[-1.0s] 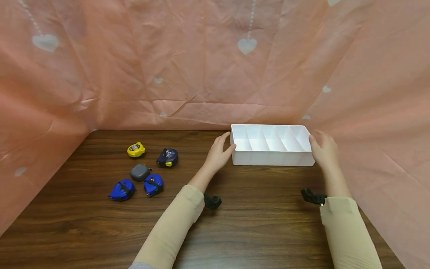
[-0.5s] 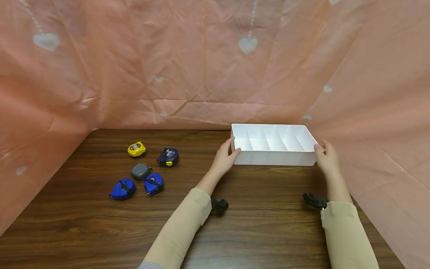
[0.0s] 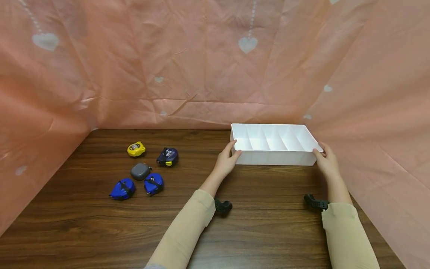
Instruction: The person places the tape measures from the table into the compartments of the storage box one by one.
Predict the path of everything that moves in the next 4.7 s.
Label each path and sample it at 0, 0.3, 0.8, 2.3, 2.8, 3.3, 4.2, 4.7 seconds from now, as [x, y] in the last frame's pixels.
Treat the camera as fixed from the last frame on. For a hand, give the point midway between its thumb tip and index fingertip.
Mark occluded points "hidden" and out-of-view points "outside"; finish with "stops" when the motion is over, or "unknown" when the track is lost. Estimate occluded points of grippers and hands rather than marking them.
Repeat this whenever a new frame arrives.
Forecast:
white divided storage box: [273, 144] [274, 145] [274, 144] [270, 148] [269, 149] [266, 150] [260, 152] [256, 153]
left hand: [242, 144] [243, 144] [242, 144] [238, 148] [236, 150] [233, 151] [226, 154] [221, 156]
right hand: [321, 145] [320, 145] [319, 145] [316, 148] [314, 149] [312, 151] [306, 153] [303, 154]

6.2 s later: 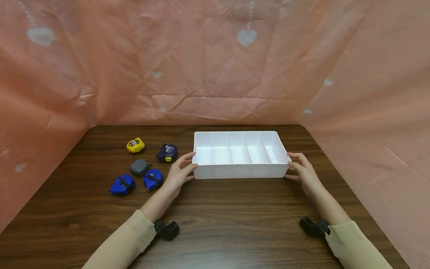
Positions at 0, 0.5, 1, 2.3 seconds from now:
white divided storage box: [240, 155] [235, 158] stops
left hand: [201, 158] [196, 162] [193, 165] [192, 164]

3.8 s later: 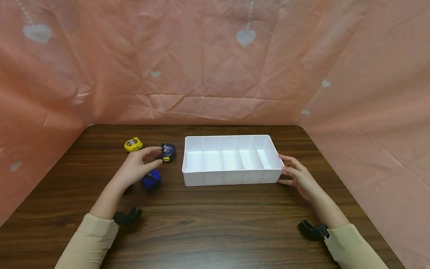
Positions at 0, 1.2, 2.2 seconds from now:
left hand: [166, 155] [147, 157] [144, 162]

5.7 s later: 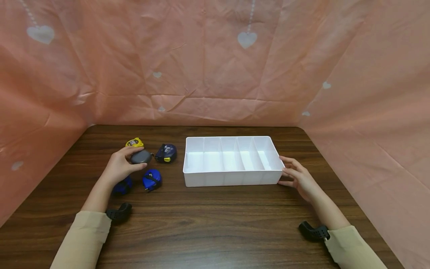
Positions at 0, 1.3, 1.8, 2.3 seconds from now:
gray tape measure: hidden [156, 154] [161, 154] [170, 155]

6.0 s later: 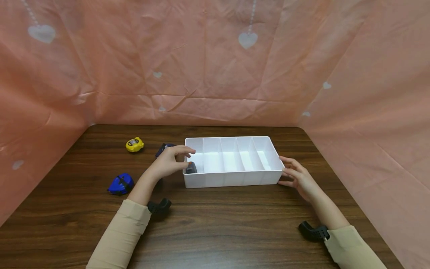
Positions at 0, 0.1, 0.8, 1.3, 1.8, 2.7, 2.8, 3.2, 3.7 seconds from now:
left hand: [196, 158] [197, 159] [197, 158] [194, 154] [190, 149] [182, 144] stops

